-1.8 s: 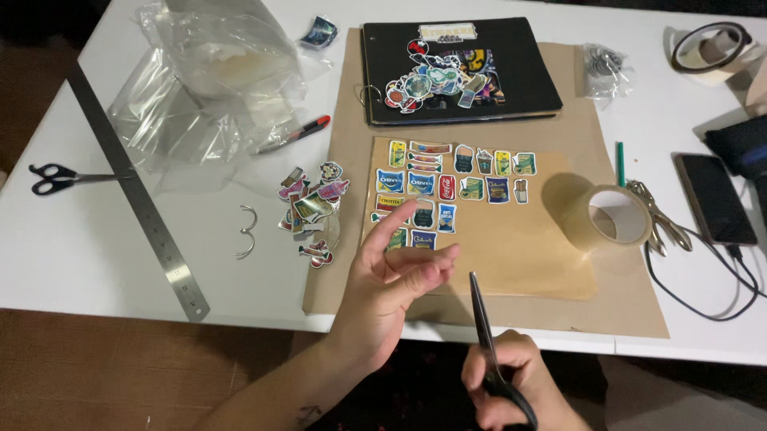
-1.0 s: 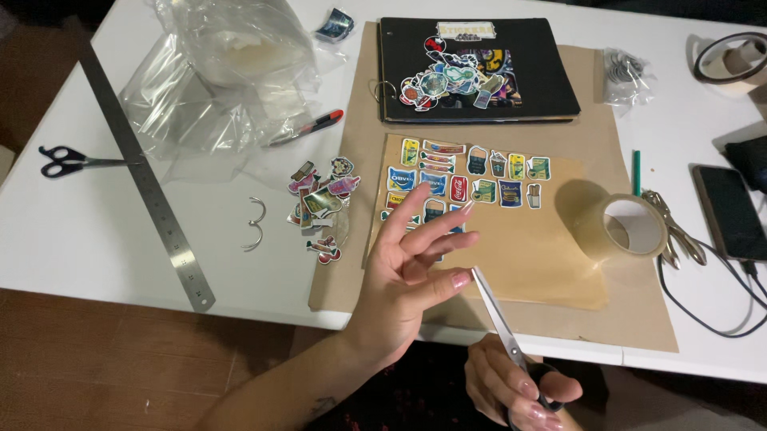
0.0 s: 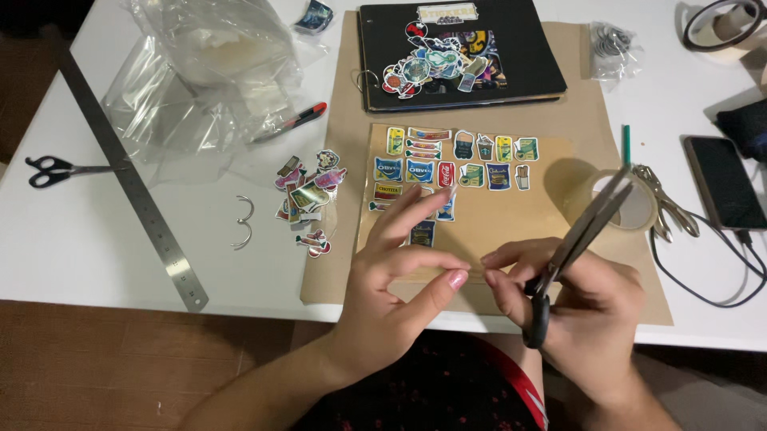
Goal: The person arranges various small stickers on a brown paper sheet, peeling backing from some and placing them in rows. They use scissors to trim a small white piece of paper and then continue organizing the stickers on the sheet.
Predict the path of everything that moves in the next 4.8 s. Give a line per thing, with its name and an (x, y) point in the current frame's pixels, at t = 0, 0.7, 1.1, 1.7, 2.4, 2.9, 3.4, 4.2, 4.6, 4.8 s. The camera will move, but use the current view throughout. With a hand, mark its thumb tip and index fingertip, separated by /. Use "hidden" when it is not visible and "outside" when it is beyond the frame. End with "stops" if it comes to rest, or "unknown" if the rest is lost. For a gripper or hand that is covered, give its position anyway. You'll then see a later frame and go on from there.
large black-handled scissors: (556, 266) (532, 236) (510, 241) (507, 279) (528, 242) (522, 244) (518, 272) (469, 341) (474, 348) (476, 351)
small strip of clear tape: (475, 271) (467, 270) (468, 285) (460, 276) (474, 272) (482, 270) (464, 277) (457, 282) (456, 284) (456, 288)
left hand: (458, 270)/(468, 270) (419, 287)/(428, 281) (449, 299)/(458, 303) (450, 269)/(452, 278) (460, 281)/(457, 285) (468, 283)/(456, 288) (455, 272)/(457, 267) (452, 284)/(451, 273) (451, 288)/(450, 282) (451, 289)/(445, 287)
right hand: (490, 280)/(516, 288) (486, 277)/(512, 263) (476, 288)/(500, 274) (470, 285)/(485, 289) (481, 279)/(499, 268) (477, 281)/(494, 275) (472, 291)/(487, 287) (475, 311)/(466, 310) (476, 317)/(467, 315) (474, 321)/(468, 321)

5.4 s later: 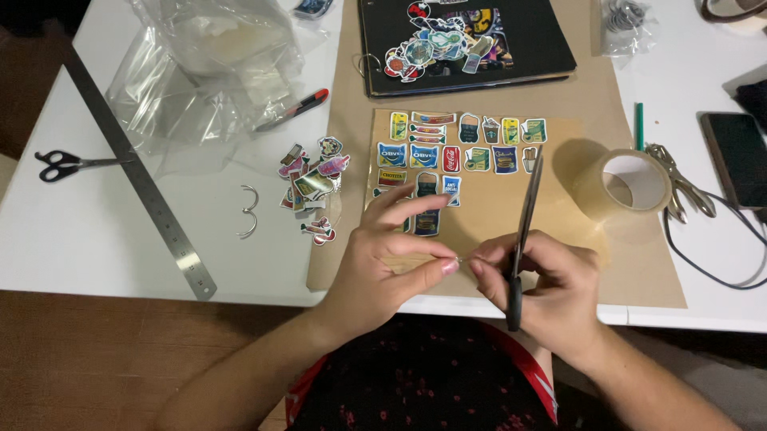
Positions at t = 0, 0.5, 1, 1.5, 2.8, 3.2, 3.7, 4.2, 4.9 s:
large black-handled scissors: (520, 249) (481, 316) (475, 311) (475, 309) (509, 332) (518, 328) (511, 319) (505, 317) (561, 244)
small strip of clear tape: (464, 260) (470, 241) (467, 240) (458, 239) (446, 254) (446, 245) (454, 242) (446, 240) hidden
left hand: (456, 267)/(456, 255) (455, 251)/(458, 245) (456, 247)/(455, 244) (450, 247)/(455, 243) (440, 251)/(406, 155) (432, 250)/(399, 159) (445, 253)/(405, 167) (445, 253)/(407, 176) (256, 236)/(179, 199)
right hand: (469, 267)/(486, 258) (441, 351)/(463, 325) (438, 345)/(455, 326) (438, 340)/(460, 325) (566, 383)/(506, 380) (584, 368)/(522, 377) (565, 359)/(514, 363) (550, 358)/(505, 361) (578, 279)/(573, 254)

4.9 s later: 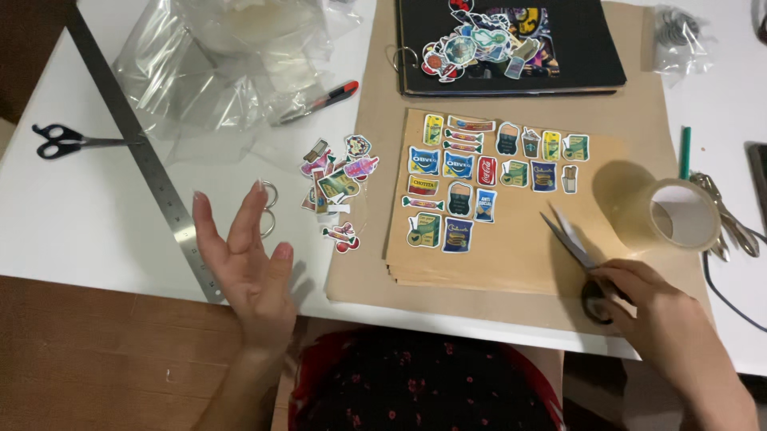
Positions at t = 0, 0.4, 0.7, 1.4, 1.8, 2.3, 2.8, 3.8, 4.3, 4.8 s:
red cherry sticker with pink bow: (346, 241) (346, 241) (346, 241) (344, 231) (344, 232) (366, 241) (358, 240) (433, 293) (455, 252) (490, 234)
candy roll sticker with green ends: (339, 235) (339, 235) (339, 235) (338, 221) (364, 208) (396, 222) (394, 212) (361, 234) stops
left hand: (284, 245)/(203, 200) (258, 253)/(174, 212) (229, 268)/(154, 236) (276, 268)/(217, 225) (297, 262)/(261, 209) (364, 267)/(318, 206) (354, 248)/(310, 206) (419, 291)/(387, 236) (416, 289)/(381, 245) (437, 307)/(411, 248)
right hand: (605, 305)/(602, 278) (389, 239)/(367, 250) (347, 265)/(341, 219) (341, 237)/(350, 218) (361, 226)/(364, 208) (387, 236)/(402, 221) (385, 233)/(400, 212) (440, 299)/(436, 297) (469, 252)/(471, 246) (502, 228)/(510, 213)

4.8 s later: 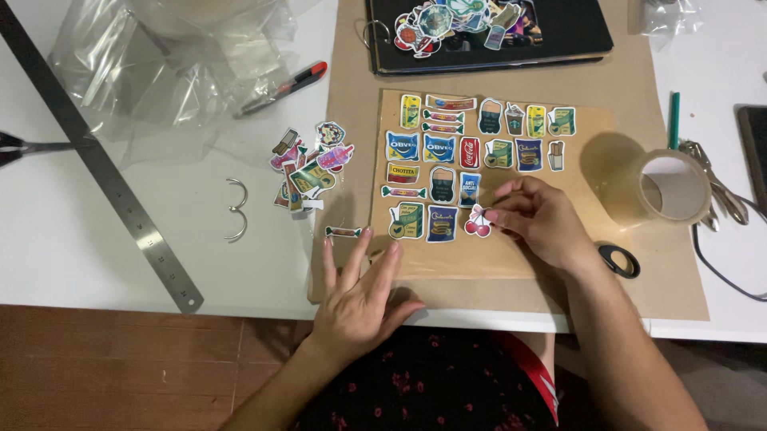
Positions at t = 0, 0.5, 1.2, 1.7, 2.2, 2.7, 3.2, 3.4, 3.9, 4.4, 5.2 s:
red cherry sticker with pink bow: (478, 223) (424, 253) (472, 230) stops
candy roll sticker with green ends: (344, 232) (344, 232) (344, 232) (344, 232) (344, 232) (343, 243) (348, 249) stops
green box sticker: (312, 178) (312, 178) (312, 178) (312, 178) (312, 178) (312, 178) (307, 180) (313, 179) (347, 195) (370, 256) (403, 284)
left hand: (427, 305)/(396, 246) (409, 288)/(379, 249) (397, 281)/(380, 250) (384, 292)/(366, 263) (304, 281)/(295, 265) (302, 273)/(297, 258) (286, 261)/(278, 244) (290, 261)/(278, 243) (273, 282)/(196, 226) (366, 292)/(298, 226) (386, 293)/(319, 240)
right hand: (491, 215)/(498, 200) (433, 245)/(441, 229) (480, 222)/(493, 206) (488, 240)/(468, 230) (364, 254)/(361, 245) (352, 246)/(356, 238) (320, 193)/(304, 168) (309, 177)/(304, 167) (357, 189)/(358, 179) (384, 249)/(392, 245) (407, 293)/(415, 280)

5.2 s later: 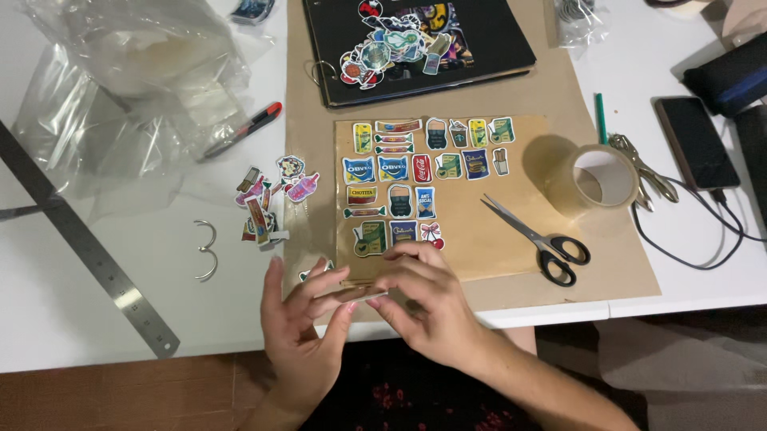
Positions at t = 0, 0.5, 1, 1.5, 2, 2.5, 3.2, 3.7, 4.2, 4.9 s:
green box sticker: (362, 293) (468, 206) (459, 204) (456, 201) stops
left hand: (352, 305)/(278, 263) (352, 298)/(293, 252) (377, 300)/(347, 262) (387, 302)/(357, 256) (385, 299)/(357, 255) (338, 318)/(330, 257) (353, 345)/(357, 294) (304, 254)/(301, 241) (355, 257)/(349, 253) (292, 197)/(301, 201)
right hand: (369, 302)/(375, 289) (474, 208)/(486, 196) (471, 200)/(471, 197) (464, 199)/(471, 187) (464, 200)/(468, 179) (456, 206)/(449, 197) (382, 300)/(364, 297) (383, 298)/(376, 284) (430, 269)/(411, 270) (447, 291)/(442, 282)

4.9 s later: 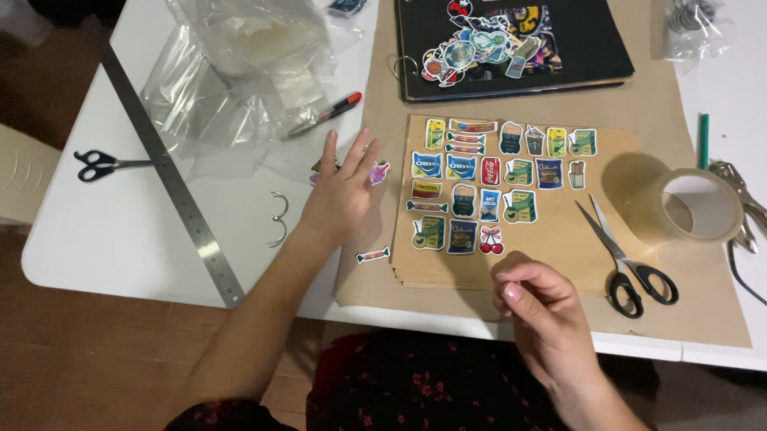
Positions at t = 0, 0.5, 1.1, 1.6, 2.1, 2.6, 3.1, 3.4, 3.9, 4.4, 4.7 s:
pink bottle sticker: (376, 174) (369, 167) (424, 242) (431, 256) (454, 276) (546, 259) (553, 252) (613, 158) (610, 154) (606, 155) (607, 149)
roll of clear packing tape: (690, 207) (690, 207) (690, 207) (690, 207) (690, 207) (729, 210) stops
green pen: (703, 141) (703, 141) (703, 141) (703, 141) (703, 141) (691, 141) (689, 119) stops
left hand: (363, 180)/(370, 185) (372, 161)/(361, 171) (416, 266)/(416, 246) (424, 274)/(430, 266) (447, 287)/(452, 286) (539, 259)/(547, 254) (546, 289)/(550, 271) (512, 261)/(514, 256) (487, 260)/(495, 259) (483, 258)/(493, 257) (509, 256)/(514, 251)
right hand: (508, 291)/(504, 282) (498, 308)/(489, 297) (428, 289)/(428, 271) (447, 326)/(433, 272) (565, 250)/(602, 216) (661, 236)/(696, 221) (557, 268)/(560, 257) (627, 151)/(627, 144) (619, 146)/(646, 134) (612, 148)/(632, 143) (607, 154)/(599, 153)

